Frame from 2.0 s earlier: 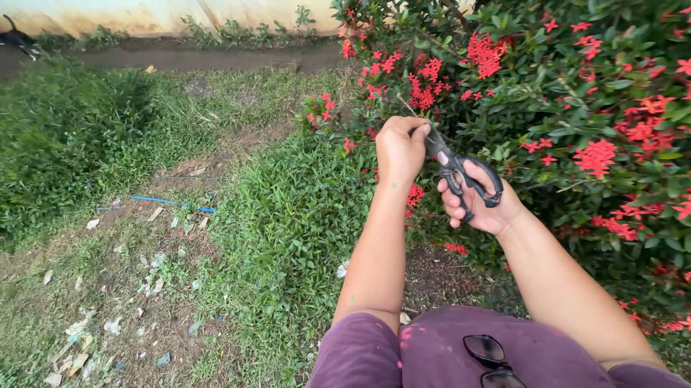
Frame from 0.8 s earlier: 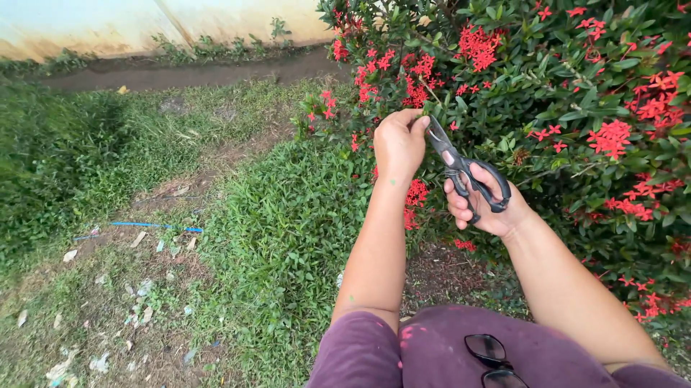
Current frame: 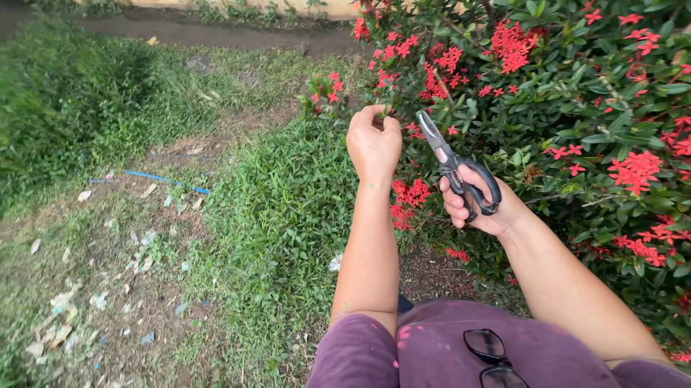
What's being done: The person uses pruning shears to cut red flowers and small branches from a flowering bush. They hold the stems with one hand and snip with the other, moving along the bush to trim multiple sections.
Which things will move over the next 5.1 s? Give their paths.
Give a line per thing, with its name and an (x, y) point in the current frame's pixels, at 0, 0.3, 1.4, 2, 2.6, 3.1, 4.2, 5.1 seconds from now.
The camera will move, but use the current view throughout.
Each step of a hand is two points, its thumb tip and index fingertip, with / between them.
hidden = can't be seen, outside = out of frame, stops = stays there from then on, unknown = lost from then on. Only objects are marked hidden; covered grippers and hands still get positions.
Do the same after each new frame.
black-handled pruning shears: (451, 167) (446, 168) (419, 156) (413, 167) (410, 172) (409, 170) (404, 176) (405, 174)
small sprig with red flower: (327, 89) (327, 89) (379, 108) (349, 119) hidden hidden hidden hidden
left hand: (390, 119)/(386, 110) (378, 123)/(373, 109) (384, 115)/(379, 109) (350, 124)/(346, 123) (364, 113)/(336, 98) (363, 115)/(358, 114) (351, 122)/(328, 98) (356, 124)/(352, 116)
right hand: (465, 166)/(447, 186) (462, 166)/(439, 188) (441, 150)/(411, 178) (420, 170)/(410, 186) (422, 167)/(408, 191) (419, 163)/(405, 188) (414, 170)/(402, 195) (415, 164)/(400, 193)

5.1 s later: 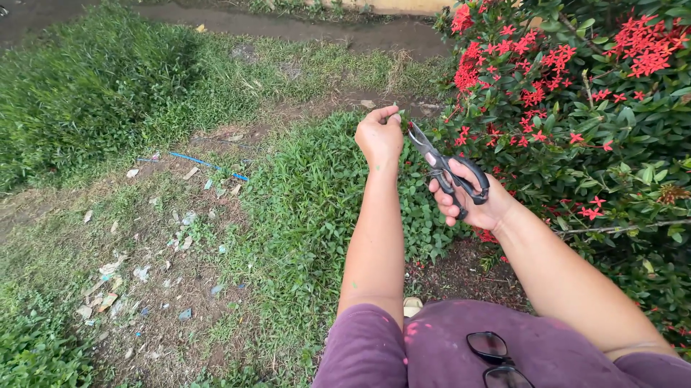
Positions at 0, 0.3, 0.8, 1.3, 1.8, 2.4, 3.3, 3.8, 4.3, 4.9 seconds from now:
black-handled pruning shears: (443, 168) (437, 163) (435, 166) (531, 157) (581, 153) (564, 148) (537, 121) (515, 124) (508, 147) (524, 186)
left hand: (396, 115)/(393, 107) (400, 118)/(396, 111) (398, 117)/(395, 108) (465, 90)/(469, 76) (555, 70)/(547, 68) (555, 75)/(545, 74) (501, 14)/(492, 6) (503, 51)/(496, 49) (472, 72)/(464, 53) (494, 132)/(493, 121)
right hand: (454, 159)/(436, 187) (448, 154)/(430, 181) (430, 174)/(431, 185) (556, 162)/(509, 179) (623, 152)/(553, 172) (582, 146)/(548, 163) (573, 115)/(513, 144) (532, 122)/(496, 144) (523, 150)/(494, 169) (544, 188)/(509, 207)

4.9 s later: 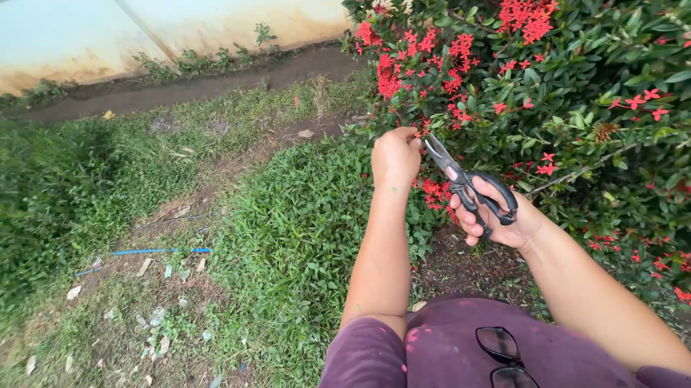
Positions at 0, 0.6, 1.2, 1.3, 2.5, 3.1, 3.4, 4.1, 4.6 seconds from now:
black-handled pruning shears: (462, 181) (455, 162) (473, 181) (479, 183) (464, 172) (432, 174) (424, 175) (418, 177) (462, 182)
left hand: (419, 139)/(414, 129) (418, 131)/(418, 129) (433, 135)/(430, 121) (434, 135)/(430, 121) (378, 120)/(358, 103) (378, 129)/(367, 127) (373, 135)/(365, 136) (371, 135)/(366, 139) (420, 126)/(408, 116)
right hand: (479, 178)/(457, 205) (451, 165)/(449, 180) (484, 181)/(472, 202) (491, 180)/(477, 202) (478, 164)/(462, 192) (449, 161)/(428, 198) (439, 163)/(420, 199) (417, 187)/(416, 199) (477, 179)/(458, 202)

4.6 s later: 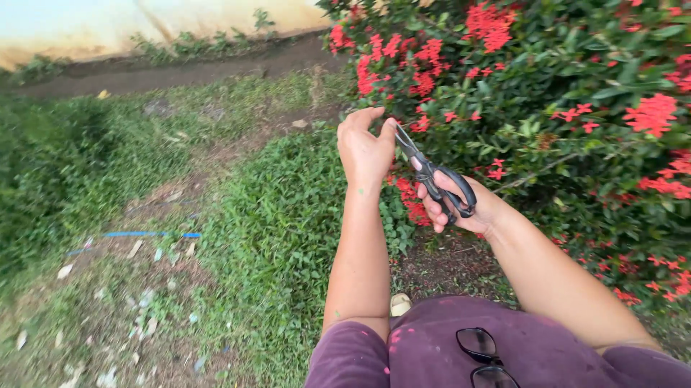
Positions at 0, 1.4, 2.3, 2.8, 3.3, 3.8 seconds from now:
black-handled pruning shears: (428, 175) (612, 180) (607, 156) (614, 112) (597, 145) (602, 120)
green leafy sprig: hidden (542, 37) (534, 36) (526, 51) (537, 41) (543, 51)
left hand: (391, 121)/(381, 111) (556, 53)/(549, 42) (542, 47)/(541, 50) (533, 62)/(531, 61) (549, 51)/(544, 56) (550, 52)/(549, 66)
right hand: (441, 173)/(424, 193) (638, 194)/(588, 200) (602, 166)/(582, 178) (637, 119)/(592, 136) (606, 156)/(577, 169) (621, 124)/(573, 144)

